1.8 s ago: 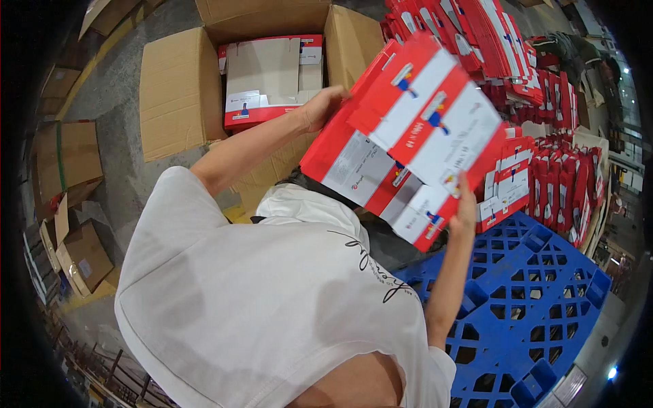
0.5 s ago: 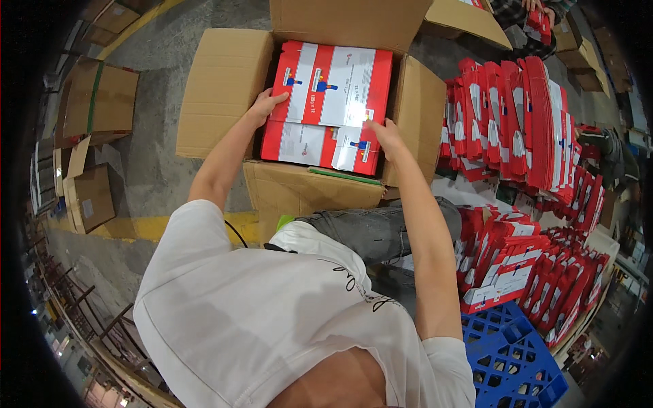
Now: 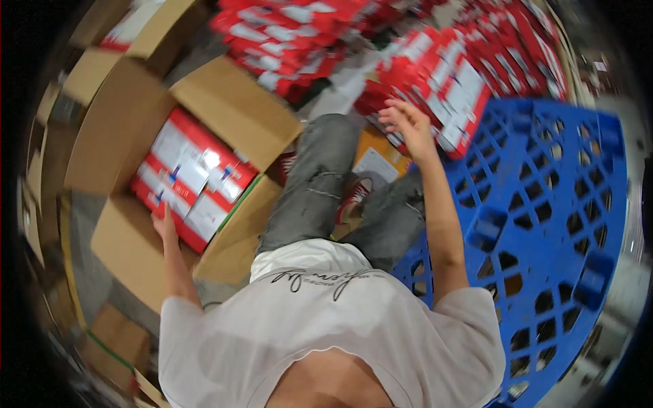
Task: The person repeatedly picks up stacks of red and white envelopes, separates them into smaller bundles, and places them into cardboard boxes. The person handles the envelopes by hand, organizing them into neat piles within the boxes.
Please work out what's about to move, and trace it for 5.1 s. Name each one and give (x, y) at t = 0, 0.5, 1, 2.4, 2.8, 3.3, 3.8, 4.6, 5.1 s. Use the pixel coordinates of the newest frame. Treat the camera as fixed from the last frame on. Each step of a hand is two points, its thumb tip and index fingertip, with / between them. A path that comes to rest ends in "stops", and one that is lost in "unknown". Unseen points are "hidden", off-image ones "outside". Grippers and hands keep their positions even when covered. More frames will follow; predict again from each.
stack of red and white envelopes: (194, 178) (179, 173) stops
banded bundle of red and white envelopes: hidden (431, 83) (432, 85) (438, 65) (411, 69) (360, 86) (348, 93) (351, 134) (359, 140)
banded bundle of red and white envelopes: hidden hidden hidden (559, 149) (564, 175) (542, 198) (480, 185) (400, 172) (405, 172)
left hand: (165, 202)/(158, 204) (380, 63)/(380, 53) (416, 61)/(400, 49) (388, 30)/(380, 16) (388, 95)/(360, 53) (335, 109)/(320, 80) (354, 90)/(347, 69) (369, 150)/(360, 132) (379, 152)/(366, 132)
right hand: (392, 109)/(387, 102) (471, 115)/(469, 120) (468, 105)/(460, 109) (538, 168)/(556, 172) (546, 212)/(560, 215) (526, 220)/(541, 218) (475, 186)/(465, 168) (405, 164)/(396, 161) (405, 167)/(401, 161)

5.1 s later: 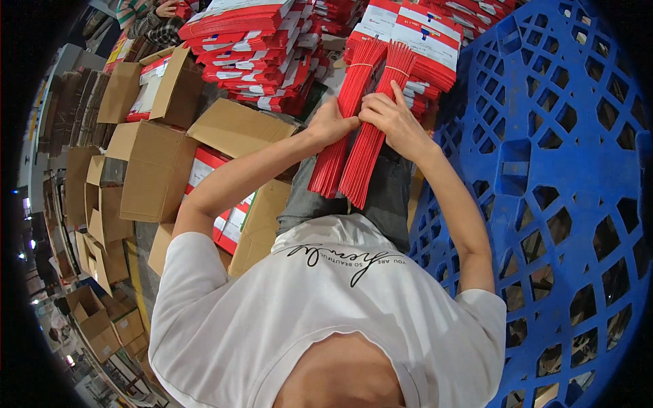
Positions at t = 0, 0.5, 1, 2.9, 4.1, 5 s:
banded bundle of red and white envelopes: (375, 124) (372, 123) (362, 121) (372, 122) (379, 121) (387, 127)
left hand: (356, 119)/(344, 107) (370, 156)/(387, 139) (363, 154)/(380, 136) (354, 148)/(371, 124) (358, 146)/(377, 120) (362, 147)/(375, 123)
right hand: (374, 120)/(365, 116) (389, 110)/(391, 101) (381, 92)/(383, 86) (382, 104)/(379, 82) (385, 104)/(388, 90) (385, 101)/(394, 89)

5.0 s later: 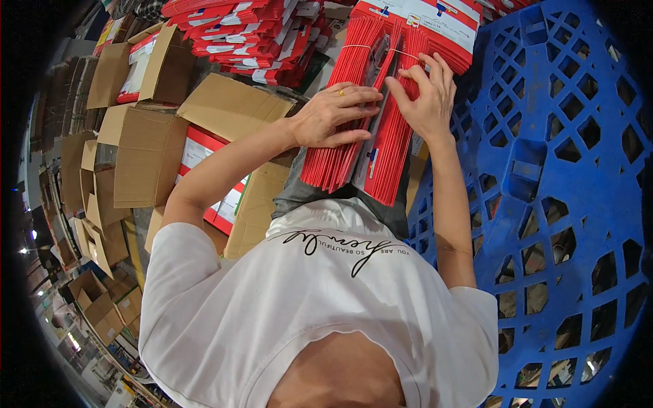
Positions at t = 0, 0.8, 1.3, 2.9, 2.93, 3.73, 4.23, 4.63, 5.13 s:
banded bundle of red and white envelopes: (339, 102) (350, 104) (354, 105) (352, 101) (352, 101) (357, 106) (361, 110) stops
left hand: (364, 137)/(379, 110) (364, 138)/(375, 115) (358, 138)/(372, 116) (354, 136)/(368, 109) (355, 136)/(369, 109) (357, 136)/(368, 110) (354, 135)/(365, 113) (354, 136)/(361, 117) (353, 134)/(369, 111)
right hand: (392, 85)/(403, 72) (390, 83)/(414, 76) (375, 90)/(402, 71) (386, 90)/(389, 75) (384, 89)/(390, 76) (383, 88)/(390, 73) (383, 92)/(380, 73) (374, 87)/(387, 74) (378, 91)/(378, 69)

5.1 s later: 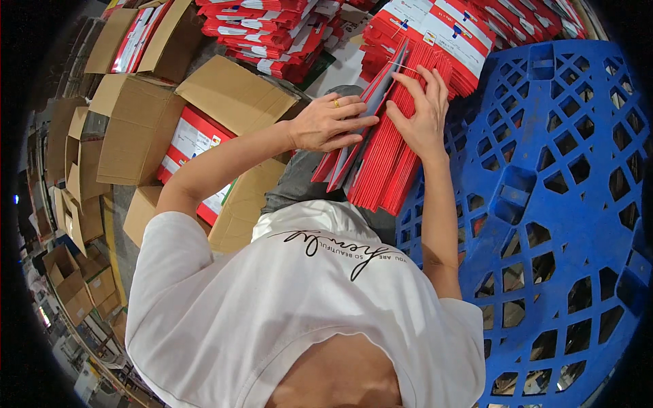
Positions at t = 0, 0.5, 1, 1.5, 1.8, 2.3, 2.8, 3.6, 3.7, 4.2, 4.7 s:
banded bundle of red and white envelopes: (369, 120) (369, 127) (339, 111) (339, 111) (295, 129) (283, 174) (286, 163) (209, 94) (184, 123) (186, 171) (202, 167)
banded bundle of red and white envelopes: (410, 133) (410, 131) (390, 130) (380, 122) (405, 43) (297, 101) (296, 96) (253, 32) (204, 75) (189, 120) (207, 119)
left hand: (358, 140)/(378, 120) (385, 148)/(369, 87) (349, 112)/(343, 69) (341, 105)/(329, 73) (262, 114)/(266, 95) (231, 115)/(250, 106) (248, 112)/(263, 108) (168, 192)/(153, 194) (179, 201)/(169, 207) (227, 178)/(218, 164) (243, 170)/(238, 163)
right hand: (389, 102)/(394, 81) (426, 107)/(420, 82) (400, 120)/(374, 102) (389, 109)/(370, 102) (477, 82)/(481, 44) (345, 98)/(347, 90) (351, 99)/(364, 88) outside outside (161, 143)/(149, 146) (172, 104)/(164, 103)

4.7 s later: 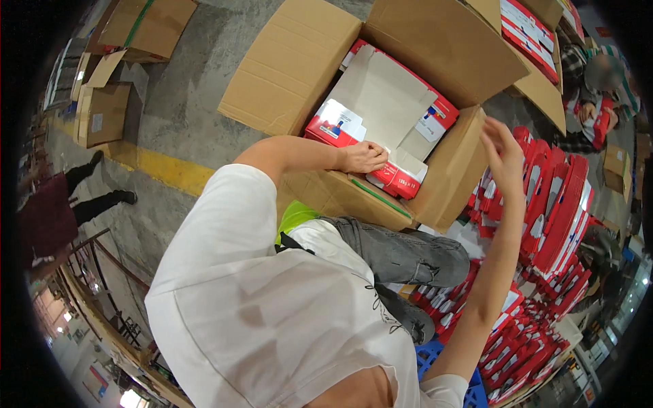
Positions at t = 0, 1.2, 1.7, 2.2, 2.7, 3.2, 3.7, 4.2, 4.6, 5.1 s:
banded bundle of red and white envelopes: (380, 114) (397, 105) stops
banded bundle of red and white envelopes: (486, 315) (486, 315) (484, 312) (503, 342) (476, 291) (469, 279) (479, 286) (462, 291) (448, 279) (453, 289)
banded bundle of red and white envelopes: hidden hidden hidden (454, 331) (477, 282) (489, 307) (496, 376) (457, 356) (438, 312) (435, 311)
left hand: (372, 161)/(380, 155) (463, 312)/(463, 304) (475, 301)/(467, 293) (510, 318)/(515, 310) (463, 240)/(470, 223) (461, 234)/(465, 218) (506, 271)/(521, 253) (473, 306)/(484, 294) (457, 293)/(462, 287) (459, 293)/(465, 285)
right hand: (483, 136)/(486, 119) (459, 344)/(458, 344) (454, 331)/(450, 329) (475, 343)/(478, 345) (485, 307)/(497, 302) (494, 330)/(505, 329) (492, 399)/(507, 400) (461, 352)/(463, 349) (447, 320)/(450, 314) (444, 319)/(445, 314)

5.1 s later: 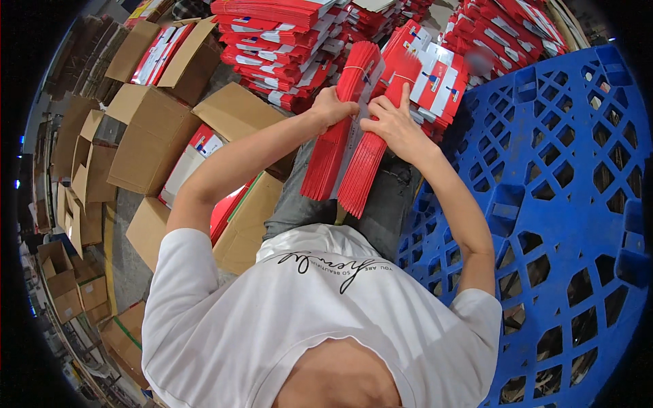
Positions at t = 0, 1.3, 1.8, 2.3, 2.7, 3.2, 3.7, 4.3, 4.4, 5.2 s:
banded bundle of red and white envelopes: (339, 120) (357, 117) (346, 113) stops
banded bundle of red and white envelopes: (377, 138) (377, 135) (364, 131) (369, 132) (370, 133) (370, 132) (375, 134) (376, 135) (376, 135) (384, 137)
left hand: (356, 109)/(352, 101) (378, 167)/(394, 145) (362, 166)/(377, 149) (358, 163)/(380, 143) (358, 163)/(380, 143) (358, 162)/(374, 142) (356, 158)/(377, 140) stops
right hand: (372, 128)/(366, 128) (399, 127)/(392, 122) (396, 122)/(397, 115) (385, 123)/(397, 123) (396, 125)/(389, 107) (377, 119)/(395, 112) (396, 125)/(397, 100) (388, 120)/(400, 106) (390, 121)/(400, 104) (388, 122)/(389, 106)

